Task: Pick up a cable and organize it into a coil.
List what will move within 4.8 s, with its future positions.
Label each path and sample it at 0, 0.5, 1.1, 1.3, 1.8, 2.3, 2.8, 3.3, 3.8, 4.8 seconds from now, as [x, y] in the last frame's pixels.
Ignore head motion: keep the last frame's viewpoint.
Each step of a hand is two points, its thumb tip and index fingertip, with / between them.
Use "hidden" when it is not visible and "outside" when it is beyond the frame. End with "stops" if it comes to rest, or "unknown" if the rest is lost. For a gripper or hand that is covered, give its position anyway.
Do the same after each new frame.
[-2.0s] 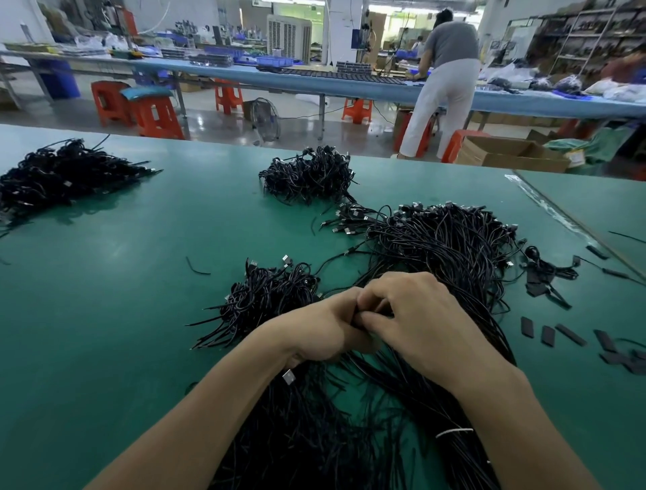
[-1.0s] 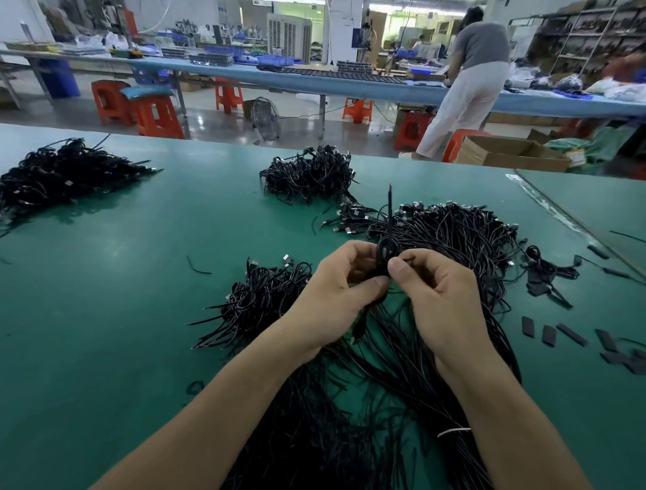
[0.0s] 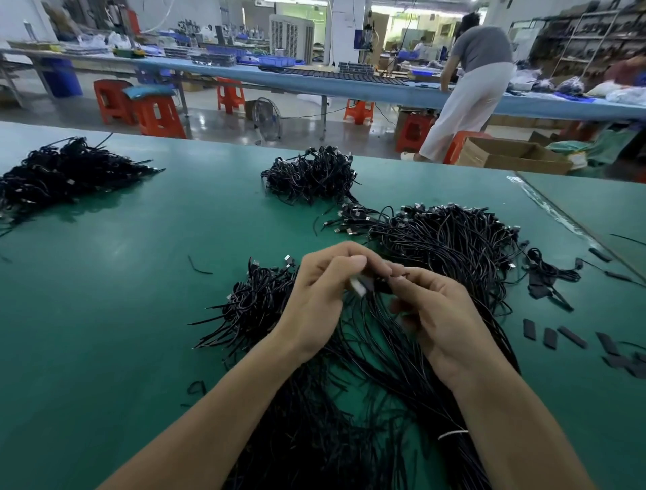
black USB cable: [376, 283] [399, 279] [376, 262] [362, 262] [375, 267] [401, 289] [391, 265] [373, 267] [329, 263] [276, 276]
left hand: [363, 259]/[388, 268] [404, 302]/[403, 292] [368, 269]/[399, 275] [350, 260]/[387, 254] [381, 279]/[399, 256] [373, 325]/[414, 297] [376, 298]/[395, 290] [387, 281]/[403, 248] [342, 271]/[339, 250] [281, 268]/[282, 265]
right hand: [381, 274]/[381, 278] [402, 252]/[399, 253] [383, 257]/[379, 257] [373, 268]/[366, 272] [390, 264]/[381, 278] [409, 261]/[403, 262] [392, 269]/[384, 266] [370, 282]/[354, 285] [396, 283]/[382, 296] [409, 341]/[409, 340]

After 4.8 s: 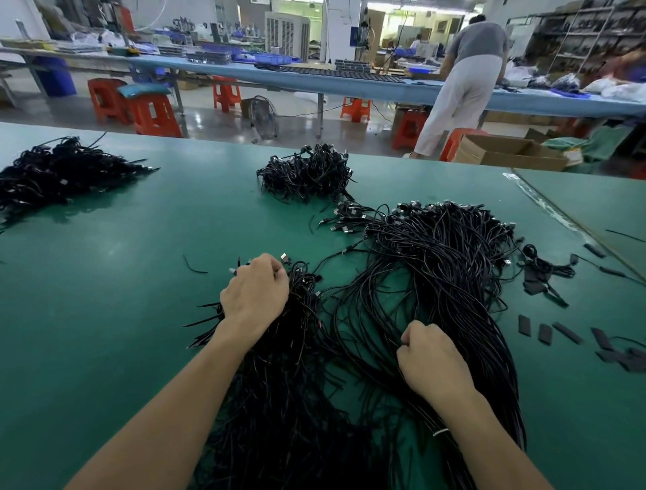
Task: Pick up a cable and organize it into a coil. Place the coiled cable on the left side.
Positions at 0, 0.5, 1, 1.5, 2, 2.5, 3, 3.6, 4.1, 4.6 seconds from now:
black USB cable: hidden hidden hidden hidden [375, 281] [327, 272] [354, 249] [352, 259] [354, 286] [345, 288]
left hand: [276, 266]/[277, 264] [298, 285]/[292, 279] [285, 292]/[296, 263] [279, 296]/[272, 289] [341, 296]/[336, 275] [337, 279]/[347, 287] [338, 221]/[320, 251] [346, 239]/[350, 298] [356, 280]/[335, 329] [360, 282]/[343, 340]
right hand: [404, 339]/[405, 337] [394, 339]/[392, 327] [380, 331]/[392, 311] [380, 325]/[384, 321] [383, 276]/[373, 287] [334, 259]/[366, 302] [385, 220]/[354, 238] [413, 223]/[399, 238] [370, 274]/[362, 271] [360, 252]/[357, 279]

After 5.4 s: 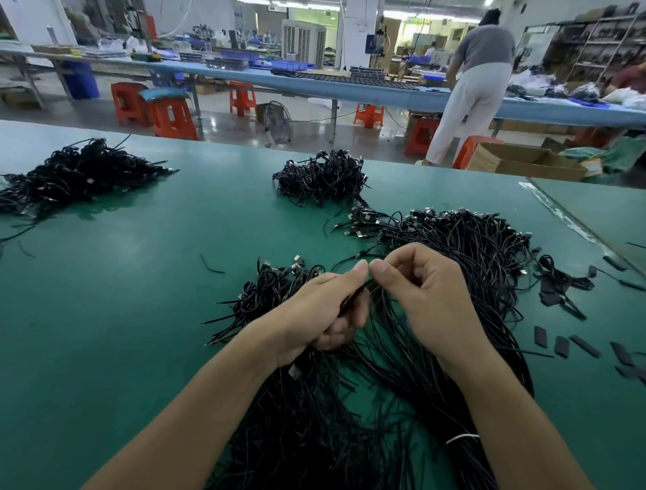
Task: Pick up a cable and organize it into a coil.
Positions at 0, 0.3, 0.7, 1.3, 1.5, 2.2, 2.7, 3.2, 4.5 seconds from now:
black USB cable: [353, 296] [323, 289] [362, 303] [335, 284] [341, 296] [358, 312] [364, 313] [360, 303] [343, 268]
left hand: [367, 258]/[361, 323] [340, 224]/[365, 250] [373, 267]/[391, 316] [328, 219]/[369, 222] [345, 238]/[366, 241] [379, 265]/[351, 309] [374, 258]/[368, 310] [358, 252]/[375, 306] [340, 241]/[328, 282]
right hand: [369, 261]/[375, 276] [363, 279]/[356, 319] [371, 265]/[378, 295] [342, 298]/[351, 331] [344, 312]/[359, 337] [382, 281]/[383, 289] [369, 284]/[376, 285] [362, 278]/[371, 275] [321, 383]/[314, 361]

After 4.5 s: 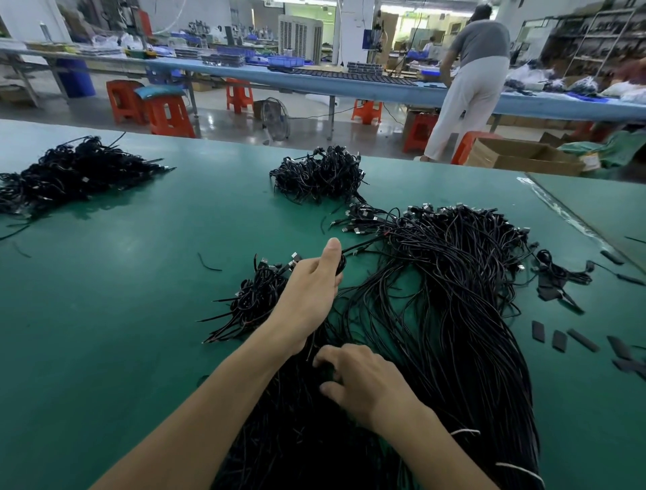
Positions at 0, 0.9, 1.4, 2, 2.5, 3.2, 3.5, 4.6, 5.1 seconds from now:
black USB cable: [339, 265] [347, 264] [353, 264] [346, 267] [333, 319] [347, 309] [346, 307] [364, 309] [364, 314]
black twist tie: hidden [367, 263] [327, 244] [325, 250] hidden hidden hidden hidden hidden
left hand: [336, 237]/[324, 278] [339, 236]/[338, 290] [339, 233]/[362, 257] [333, 231]/[367, 273] [346, 300]/[344, 310] [366, 280]/[357, 308] [359, 289]/[352, 304] [387, 330]/[387, 324] [384, 334]/[391, 329]
right hand: [319, 380]/[311, 358] [374, 266]/[368, 261] [361, 276]/[351, 274] [355, 282]/[343, 286] [348, 292]/[349, 296] [353, 294]/[354, 296] [352, 290]/[352, 293] [364, 299]/[365, 293] [364, 304]/[376, 308]

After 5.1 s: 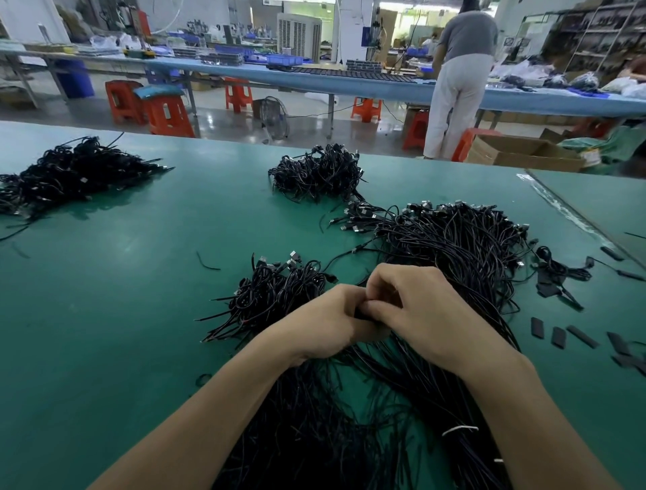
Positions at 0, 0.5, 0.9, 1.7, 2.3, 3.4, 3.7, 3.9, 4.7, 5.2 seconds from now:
black USB cable: [361, 312] [359, 306] [350, 306] [366, 268] [369, 250] [388, 257] [377, 256] [370, 265] [363, 278] [384, 296]
left hand: [381, 331]/[388, 327] [383, 320]/[385, 327] [362, 287]/[375, 294] [382, 266]/[368, 256] [359, 244]/[385, 215] [374, 274]/[397, 279] [366, 261]/[397, 275] [367, 239]/[386, 279] [380, 286]/[392, 270] [380, 307]/[401, 281]
right hand: [361, 302]/[373, 306] [361, 294]/[367, 296] [372, 272]/[368, 270] [377, 258]/[384, 255] [360, 273]/[375, 272] [390, 253]/[410, 262] [376, 259]/[395, 265] [364, 270]/[383, 271] [378, 275]/[402, 274] [393, 267]/[415, 277]

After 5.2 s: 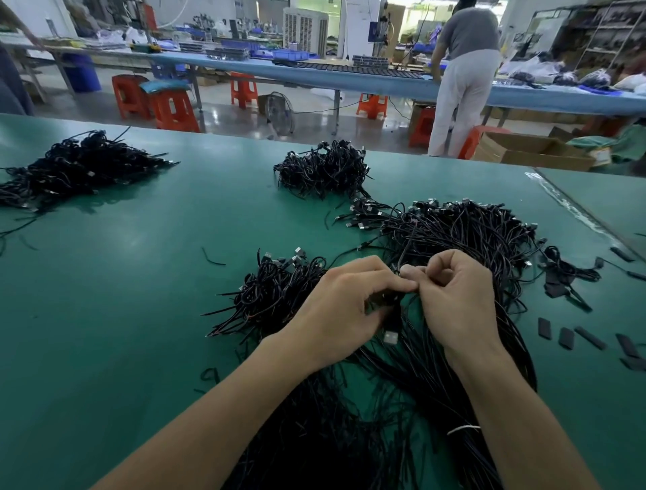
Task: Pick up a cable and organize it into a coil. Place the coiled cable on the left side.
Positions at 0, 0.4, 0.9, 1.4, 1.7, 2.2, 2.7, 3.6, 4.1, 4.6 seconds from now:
black USB cable: [392, 293] [393, 293] [399, 292] [396, 370] [372, 407] stops
black USB cable: hidden hidden hidden hidden hidden hidden hidden hidden [390, 265] [323, 288]
left hand: [387, 305]/[409, 279] [370, 302]/[399, 300] [395, 309]/[411, 295] [392, 319]/[406, 317] [399, 303]/[401, 310] [403, 292]/[402, 301] [394, 285]/[394, 292] [372, 311]/[376, 297] [388, 305]/[372, 267] [321, 229]/[338, 272]
right hand: [401, 264]/[423, 275] [400, 267]/[429, 275] [401, 262]/[421, 267] [374, 343]/[368, 333] [355, 371]/[356, 350] [426, 351]/[412, 328] [400, 327]/[410, 345] [381, 336]/[400, 327] [404, 251]/[390, 265] [357, 281]/[370, 317]

